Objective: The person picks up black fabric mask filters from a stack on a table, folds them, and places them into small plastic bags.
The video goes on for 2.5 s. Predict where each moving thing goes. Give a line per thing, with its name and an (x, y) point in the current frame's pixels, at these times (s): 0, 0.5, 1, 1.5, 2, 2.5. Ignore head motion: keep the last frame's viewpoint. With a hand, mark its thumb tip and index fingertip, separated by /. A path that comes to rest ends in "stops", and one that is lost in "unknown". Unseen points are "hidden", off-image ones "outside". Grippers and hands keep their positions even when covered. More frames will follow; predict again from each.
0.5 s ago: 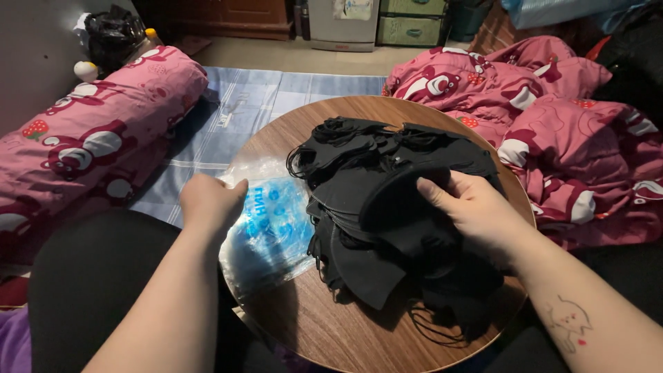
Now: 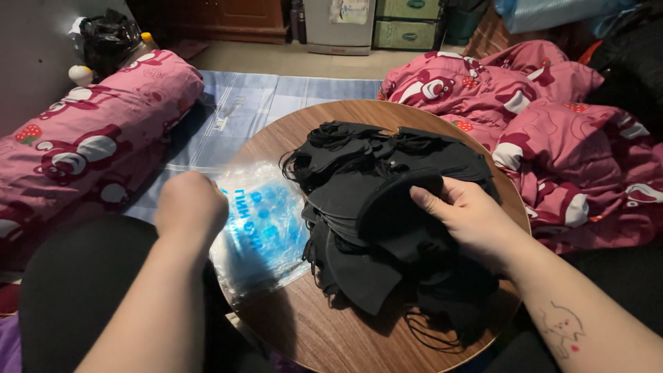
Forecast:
bunch of black fabric masks: (408, 222) (379, 256) (373, 242) (388, 219) (369, 258) (373, 255)
clear plastic bag with blue print: (257, 220) (254, 151) (330, 161) (256, 108) (346, 191) (361, 188)
left hand: (211, 189)/(209, 200) (200, 134)/(216, 148) (279, 158)/(288, 173) (227, 125)/(253, 107) (347, 218)/(356, 219) (353, 215)/(367, 198)
right hand: (418, 190)/(409, 193) (393, 205)/(384, 208) (391, 189)/(383, 203) (407, 195)/(395, 190) (376, 247)/(361, 219) (381, 221)/(364, 224)

